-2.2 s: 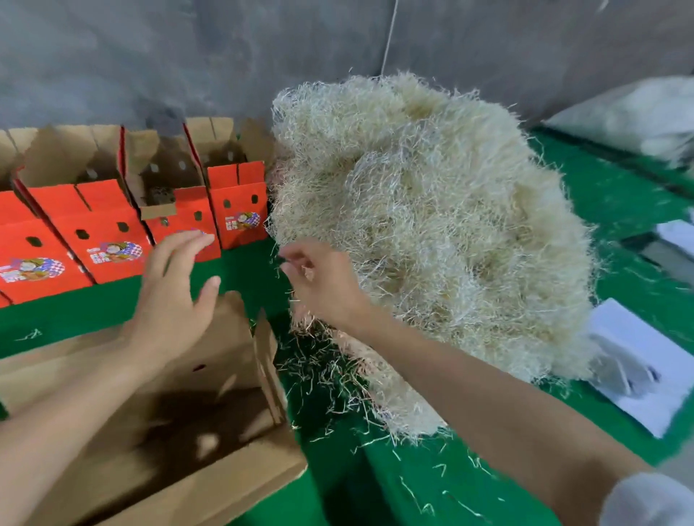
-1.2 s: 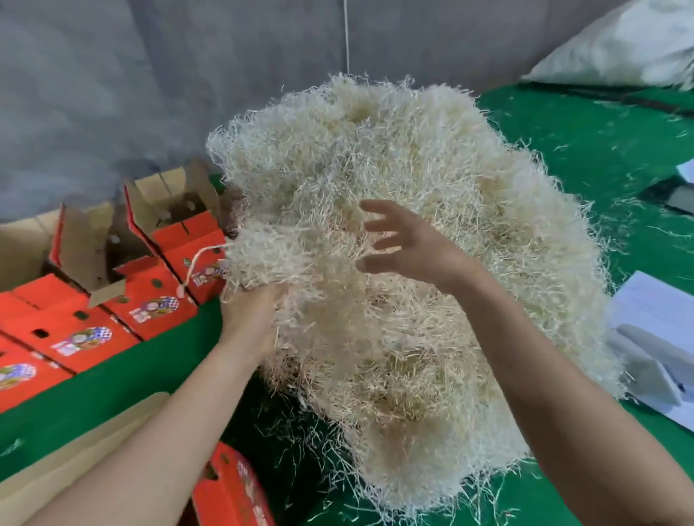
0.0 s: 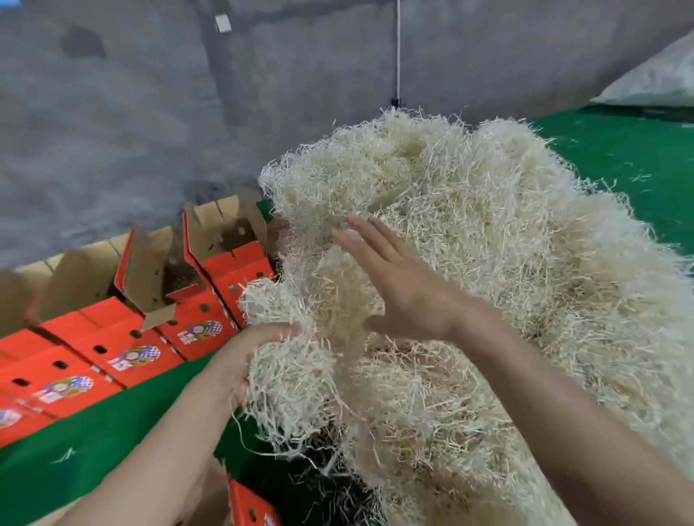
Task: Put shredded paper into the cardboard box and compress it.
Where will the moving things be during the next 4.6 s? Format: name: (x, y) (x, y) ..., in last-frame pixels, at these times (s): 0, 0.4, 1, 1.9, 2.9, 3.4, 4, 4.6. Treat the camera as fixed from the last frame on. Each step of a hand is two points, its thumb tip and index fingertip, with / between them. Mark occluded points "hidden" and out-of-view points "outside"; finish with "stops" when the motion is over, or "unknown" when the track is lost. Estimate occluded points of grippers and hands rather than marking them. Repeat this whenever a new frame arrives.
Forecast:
clump of shredded paper: (287, 363) (293, 336) (301, 354) (266, 300) (343, 282) (327, 304) (277, 261) (312, 342)
right hand: (367, 315)/(330, 229) (393, 296)/(383, 255) (344, 295)/(304, 264) (321, 343)/(324, 268) (356, 287)/(354, 279) (459, 281)/(457, 265) (373, 330)/(363, 205) (372, 288)/(349, 274)

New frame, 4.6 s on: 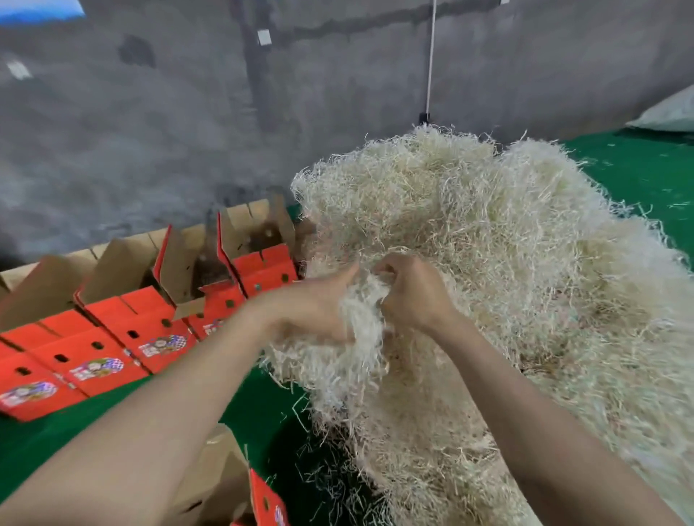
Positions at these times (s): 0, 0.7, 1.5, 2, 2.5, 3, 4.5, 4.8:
clump of shredded paper: (336, 342) (332, 267) (287, 230) (332, 278) (320, 225) (186, 265) outside outside
left hand: (332, 338)/(365, 274) (291, 232)/(294, 216) (234, 178)/(255, 171) (302, 233)/(330, 236) (295, 236)/(301, 219) (133, 246)/(164, 266) outside outside
right hand: (397, 295)/(375, 279) (442, 349)/(441, 309) (423, 330)/(436, 319) (383, 297)/(371, 293) (369, 337)/(372, 320) (267, 318)/(275, 221) outside outside

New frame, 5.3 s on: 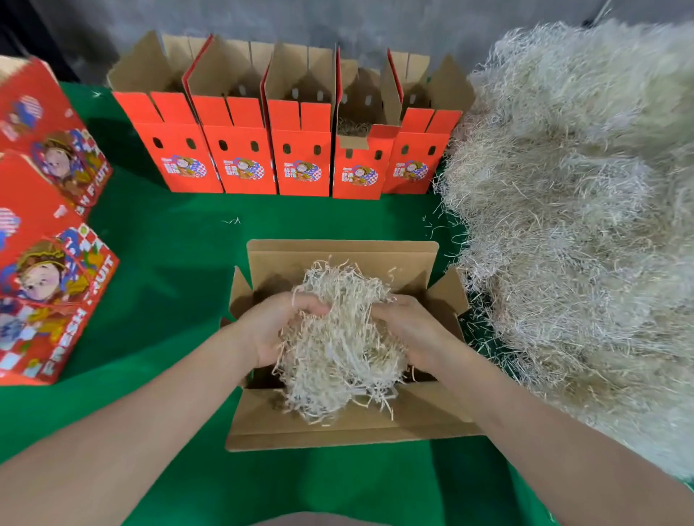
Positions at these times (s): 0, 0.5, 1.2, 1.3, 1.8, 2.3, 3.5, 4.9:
clump of shredded paper: (339, 339) (343, 330) (351, 330) (349, 325) (349, 325) (354, 330) (329, 317) (344, 338)
left hand: (337, 317)/(335, 309) (330, 289)/(329, 286) (325, 317)/(316, 285) (298, 307)/(302, 286) (333, 322)/(320, 301) (325, 327)/(305, 310) (281, 306)/(291, 289) (313, 338)/(292, 289)
right hand: (361, 311)/(360, 312) (361, 289)/(360, 289) (372, 316)/(382, 321) (390, 315)/(407, 317) (379, 316)/(386, 321) (391, 317)/(391, 317) (396, 331)/(390, 293) (378, 314)/(385, 288)

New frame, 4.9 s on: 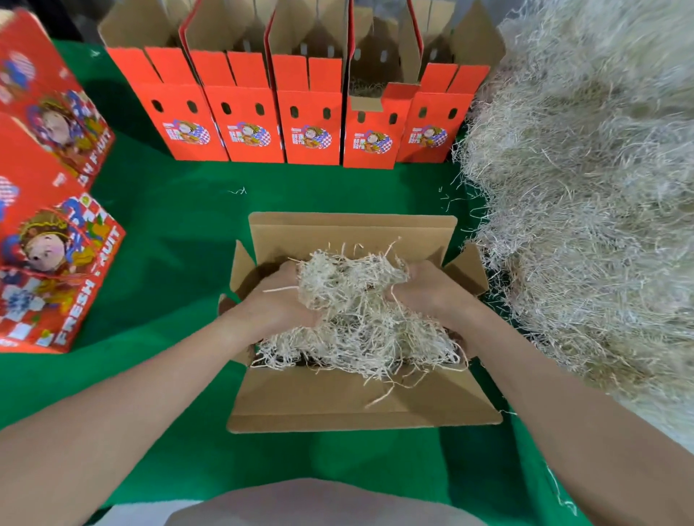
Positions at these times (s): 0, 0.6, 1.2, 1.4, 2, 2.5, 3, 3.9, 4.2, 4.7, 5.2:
clump of shredded paper: (352, 317) (358, 328) (349, 335) (353, 334) (346, 337) (339, 335) (335, 329) (341, 336) (336, 336) (342, 340) (342, 341)
left hand: (319, 316)/(298, 265) (300, 342)/(297, 351) (297, 346)/(293, 342) (321, 326)/(328, 330) (325, 368)/(321, 360) (308, 350)/(309, 349) (308, 260)/(313, 266) (298, 338)/(298, 337) (289, 349)/(300, 336) (281, 338)/(284, 333) (297, 326)/(296, 326)
right hand: (388, 293)/(396, 264) (389, 314)/(392, 308) (394, 321)/(380, 316) (397, 310)/(394, 318) (328, 308)/(335, 300) (327, 324)/(322, 331) (373, 360)/(384, 350) (373, 316)/(367, 321) (360, 359)/(348, 348) (321, 325)/(294, 319) (351, 345)/(327, 339)

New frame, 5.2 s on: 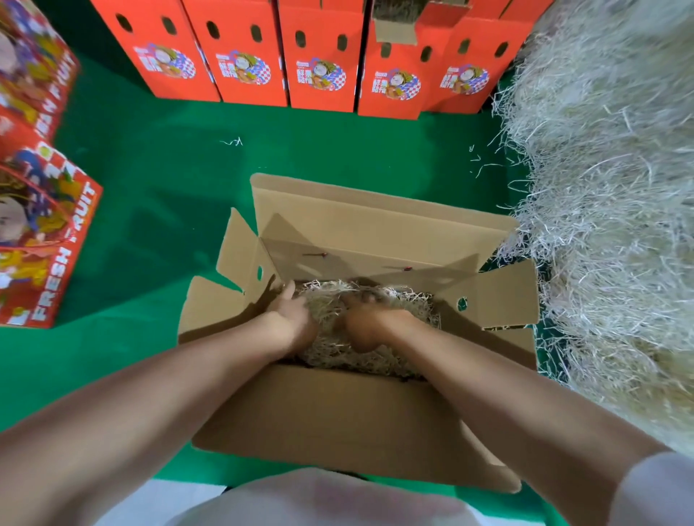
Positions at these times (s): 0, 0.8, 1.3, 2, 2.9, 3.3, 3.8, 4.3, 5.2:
red cardboard fruit box: (360, 342) (360, 342) (360, 342) (360, 342) (364, 346) (384, 375) (353, 308) (353, 285) outside
left hand: (302, 313)/(301, 310) (311, 303)/(317, 300) (331, 316)/(348, 318) (297, 306)/(304, 317) (307, 297)/(318, 288) (333, 283)/(327, 264) (261, 253)/(180, 190) (360, 273)/(320, 205) outside
right hand: (362, 335)/(335, 324) (403, 331)/(401, 335) (394, 323)/(382, 316) (387, 330)/(360, 312) (414, 298)/(388, 284) (446, 222)/(451, 210) (399, 238)/(404, 200) (365, 279)/(362, 231) outside

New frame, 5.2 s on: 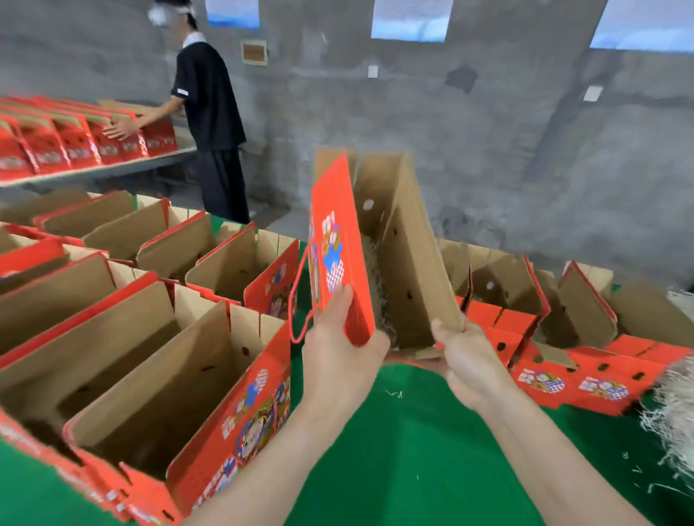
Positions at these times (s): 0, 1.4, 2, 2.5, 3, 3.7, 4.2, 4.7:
red cardboard fruit box: (377, 266) (313, 277) (311, 277) (326, 300) stops
red cardboard fruit box: (249, 277) (249, 277) (245, 281) (258, 247) (309, 187) outside outside outside
left hand: (379, 325)/(353, 278) (287, 280)/(293, 264) (264, 282)/(272, 277) (294, 270)/(298, 254) (377, 229)/(380, 238) (568, 455)/(575, 390) outside outside
right hand: (430, 320)/(424, 300) (323, 289)/(322, 269) (300, 282)/(305, 263) (280, 249)/(285, 252) (356, 178)/(360, 194) (644, 485)/(648, 486) outside outside

